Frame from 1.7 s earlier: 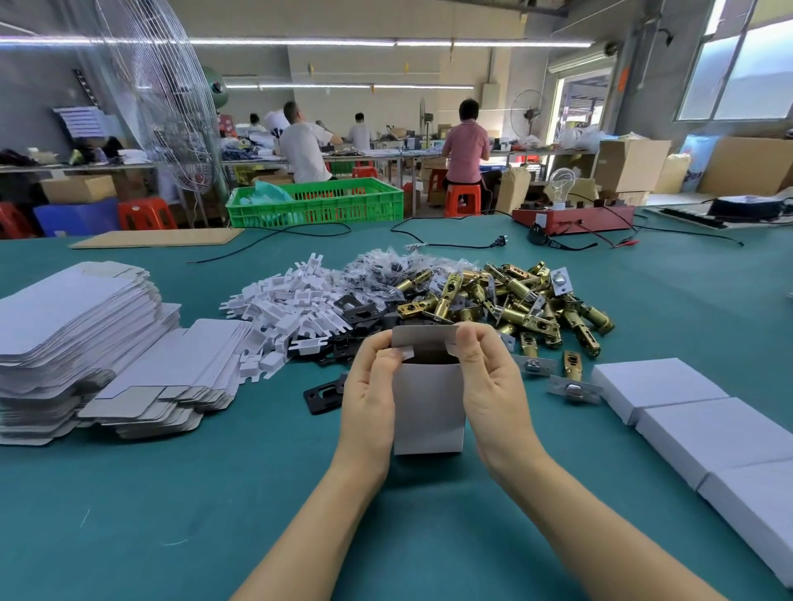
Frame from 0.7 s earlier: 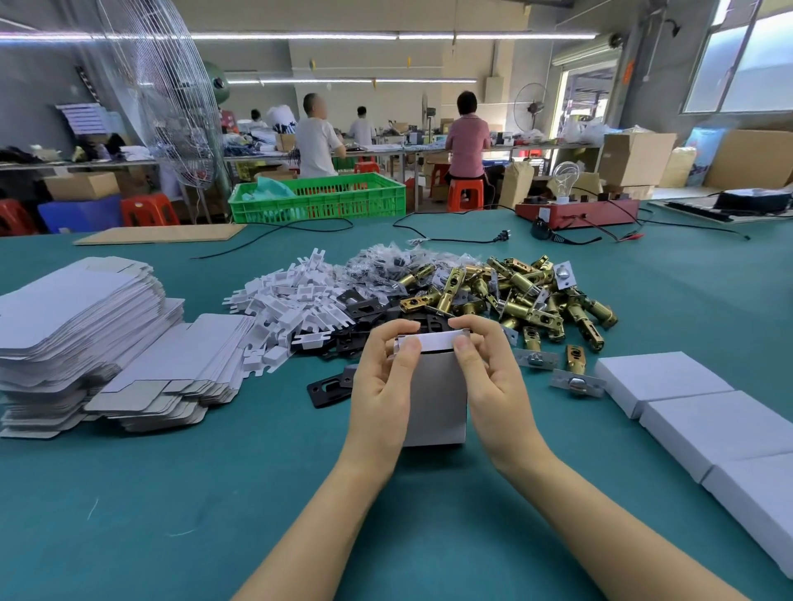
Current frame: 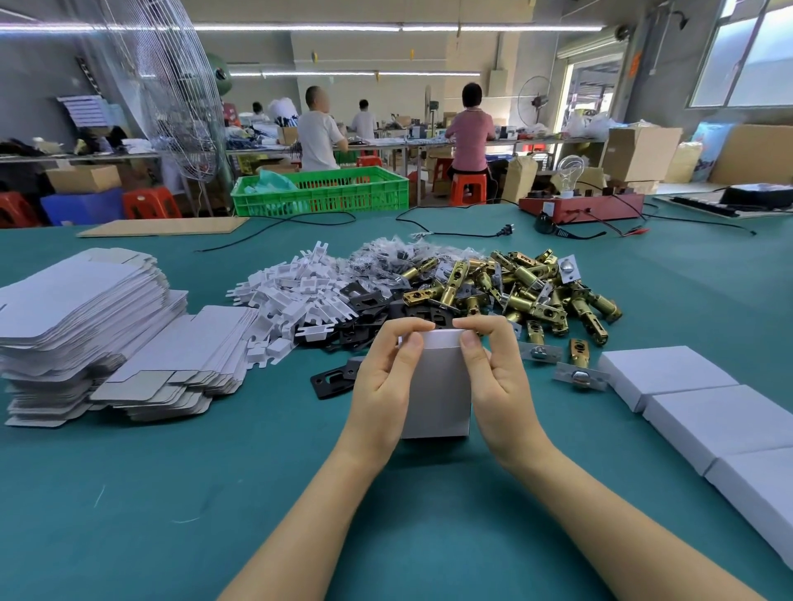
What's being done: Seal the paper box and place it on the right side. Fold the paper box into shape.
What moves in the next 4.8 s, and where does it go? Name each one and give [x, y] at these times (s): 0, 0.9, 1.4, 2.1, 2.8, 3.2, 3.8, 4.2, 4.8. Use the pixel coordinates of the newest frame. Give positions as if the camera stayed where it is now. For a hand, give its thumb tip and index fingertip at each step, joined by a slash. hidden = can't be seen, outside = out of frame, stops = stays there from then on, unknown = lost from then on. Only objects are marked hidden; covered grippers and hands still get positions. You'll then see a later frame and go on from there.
white paper box: [437, 387] [438, 389] [437, 388] [455, 388] [544, 341] [660, 354] [654, 358] [673, 361] [679, 359]
left hand: [419, 335]/[438, 332] [422, 341]/[443, 339] [427, 352]/[437, 350] [441, 371]/[428, 358] [418, 355]/[431, 375] [432, 362]/[438, 383] [432, 361]/[439, 383] [427, 364]/[435, 384] [364, 339]/[376, 341]
right hand: [463, 334]/[448, 328] [462, 341]/[453, 336] [448, 352]/[451, 345] [452, 342]/[473, 335] [510, 357]/[537, 293] [616, 353]/[697, 331] [612, 362]/[678, 338] [615, 363]/[644, 330] [485, 370]/[491, 370]

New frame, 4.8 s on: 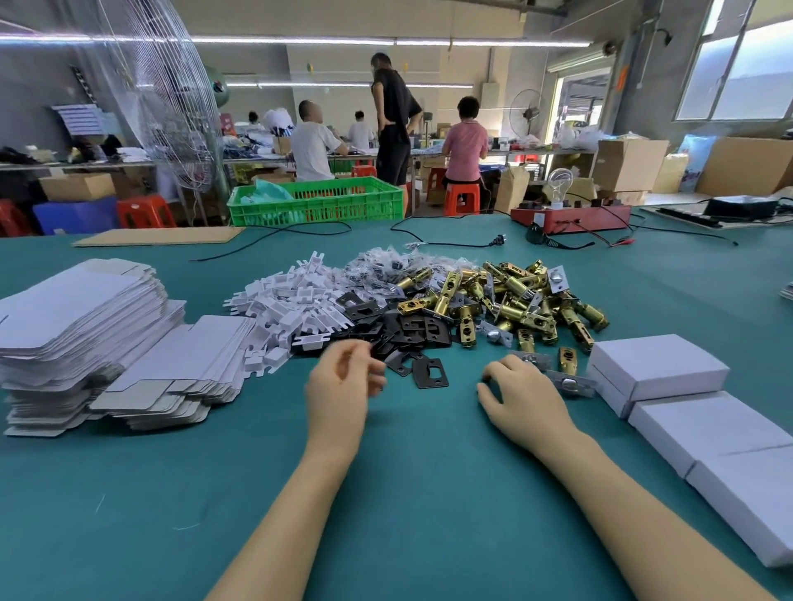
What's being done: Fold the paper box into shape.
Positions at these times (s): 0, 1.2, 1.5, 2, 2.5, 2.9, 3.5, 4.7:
white paper box: [177, 357] [244, 270] [401, 358] [424, 335] [458, 350] [447, 351] [437, 355] [432, 362]
left hand: [360, 347]/[372, 349] [214, 295]/[221, 307] [369, 362]/[388, 363] [392, 372]/[396, 375] [411, 376]/[420, 371] [401, 369]/[404, 359] [383, 375]/[395, 338] [427, 374]/[396, 349]
right hand: [478, 378]/[483, 378] [488, 372]/[485, 366] [474, 345]/[471, 344] [453, 356]/[460, 344] [469, 341]/[495, 317] [450, 355]/[477, 341] [436, 366]/[429, 354] [424, 370]/[430, 374]

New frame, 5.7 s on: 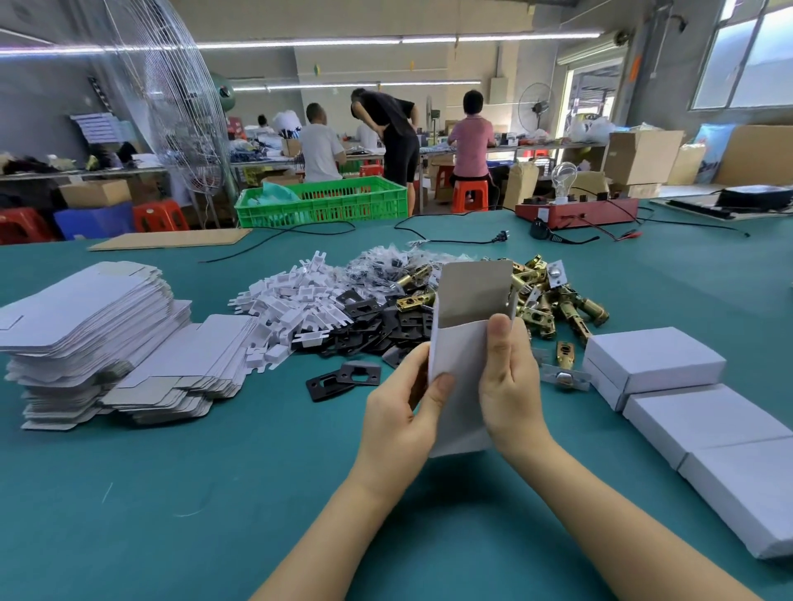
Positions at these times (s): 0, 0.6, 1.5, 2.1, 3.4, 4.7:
white paper box: [465, 372] [450, 370] [448, 369] [456, 373] [443, 384] [432, 391]
left hand: [450, 372]/[458, 339] [437, 368]/[417, 303] [432, 359]/[430, 315] [436, 362]/[436, 313] [422, 352]/[417, 312] [407, 318]/[420, 317]
right hand: [499, 313]/[476, 339] [498, 306]/[448, 307] [488, 297]/[430, 311] [486, 308]/[478, 276] [459, 315]/[451, 309] [450, 323]/[445, 319]

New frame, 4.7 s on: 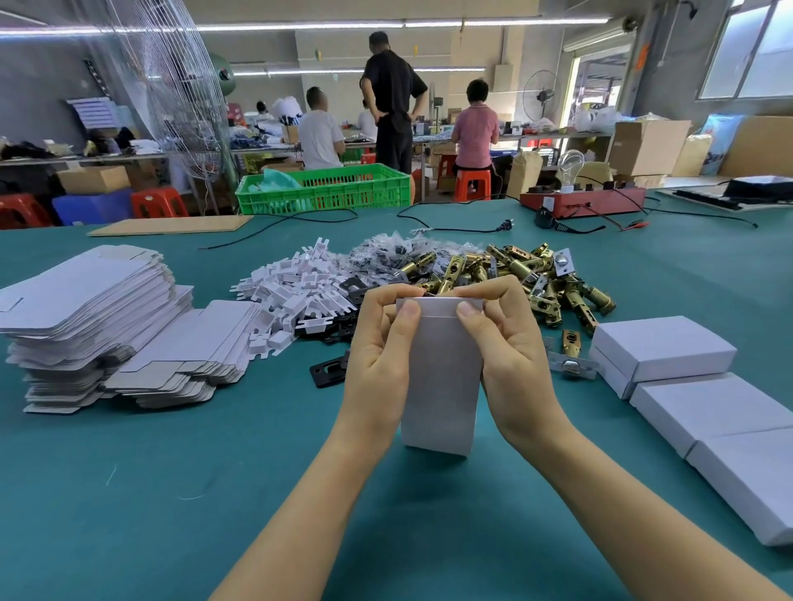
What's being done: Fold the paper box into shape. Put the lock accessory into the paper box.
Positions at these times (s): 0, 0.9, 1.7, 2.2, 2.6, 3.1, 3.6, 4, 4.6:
white paper box: [441, 375] [438, 381] [439, 384] [433, 340] [431, 322] [414, 352] [411, 363] stops
left hand: [416, 301]/[431, 299] [421, 317]/[430, 319] [420, 316]/[429, 312] [457, 354]/[470, 330] [446, 354]/[387, 299] [424, 378]/[409, 346] [429, 376]/[417, 346] [431, 370]/[424, 343] [429, 370]/[421, 345]
right hand: [461, 307]/[455, 302] [450, 311]/[448, 313] [434, 324]/[440, 306] [474, 275]/[426, 321] [453, 343]/[439, 336] [431, 369]/[425, 357] [432, 351]/[420, 337] [435, 353]/[425, 345] [518, 327]/[537, 324]

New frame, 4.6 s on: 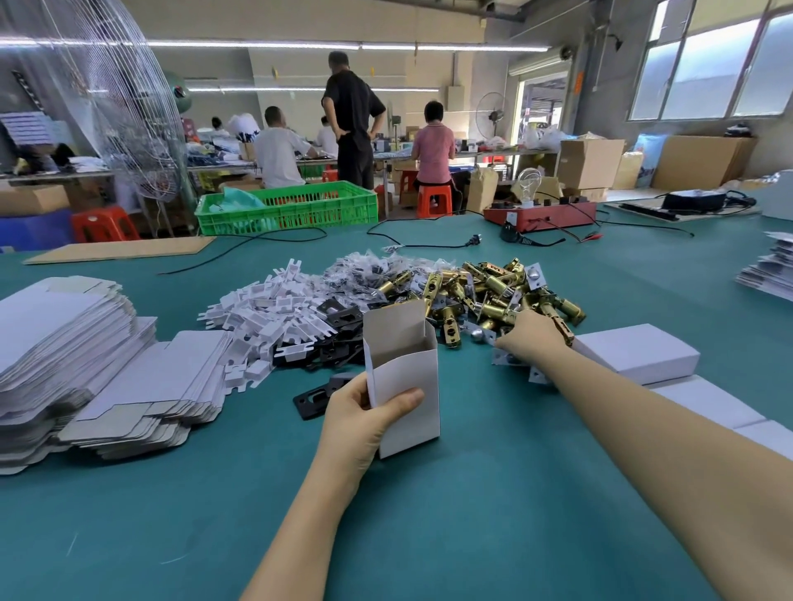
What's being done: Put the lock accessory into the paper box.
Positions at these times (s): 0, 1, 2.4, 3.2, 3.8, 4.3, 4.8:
brass latch with silver faceplate: [509, 348] [500, 292] [429, 327] hidden hidden hidden hidden
right hand: [499, 342]/[518, 339] [505, 283]/[485, 279] [407, 315]/[435, 301] [433, 321]/[443, 339] [437, 263]/[440, 316] [411, 383]/[406, 381] [398, 373]/[397, 358]

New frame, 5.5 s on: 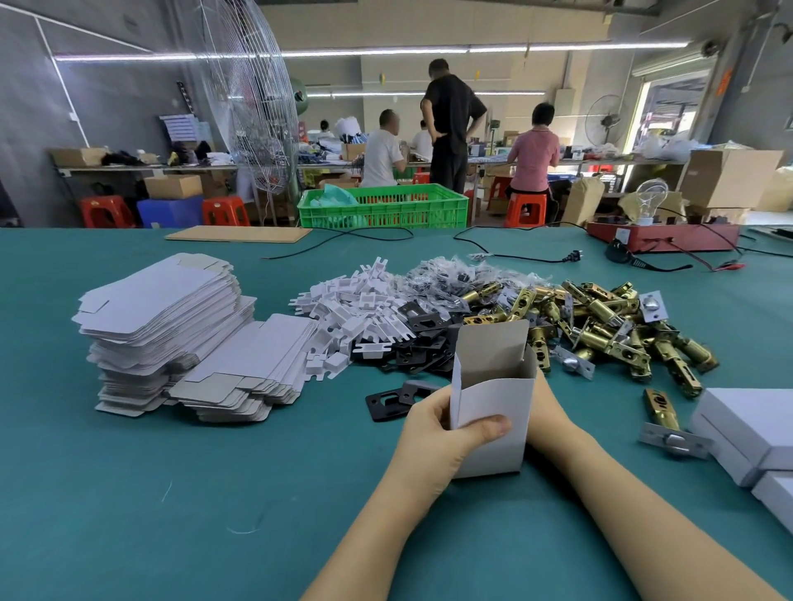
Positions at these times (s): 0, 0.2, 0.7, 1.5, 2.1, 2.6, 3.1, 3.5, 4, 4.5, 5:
white plastic lock insert: hidden hidden hidden hidden hidden hidden [570, 327] [580, 324] [484, 332] hidden hidden
right hand: [479, 386]/[494, 379] [474, 381]/[493, 379] [483, 352]/[487, 358] [435, 324]/[432, 303] [482, 387]/[487, 384] [481, 413]/[475, 407] [577, 324]/[564, 314] [581, 320]/[573, 315] [491, 334]/[495, 322] [466, 365]/[463, 368] [535, 317]/[533, 319]

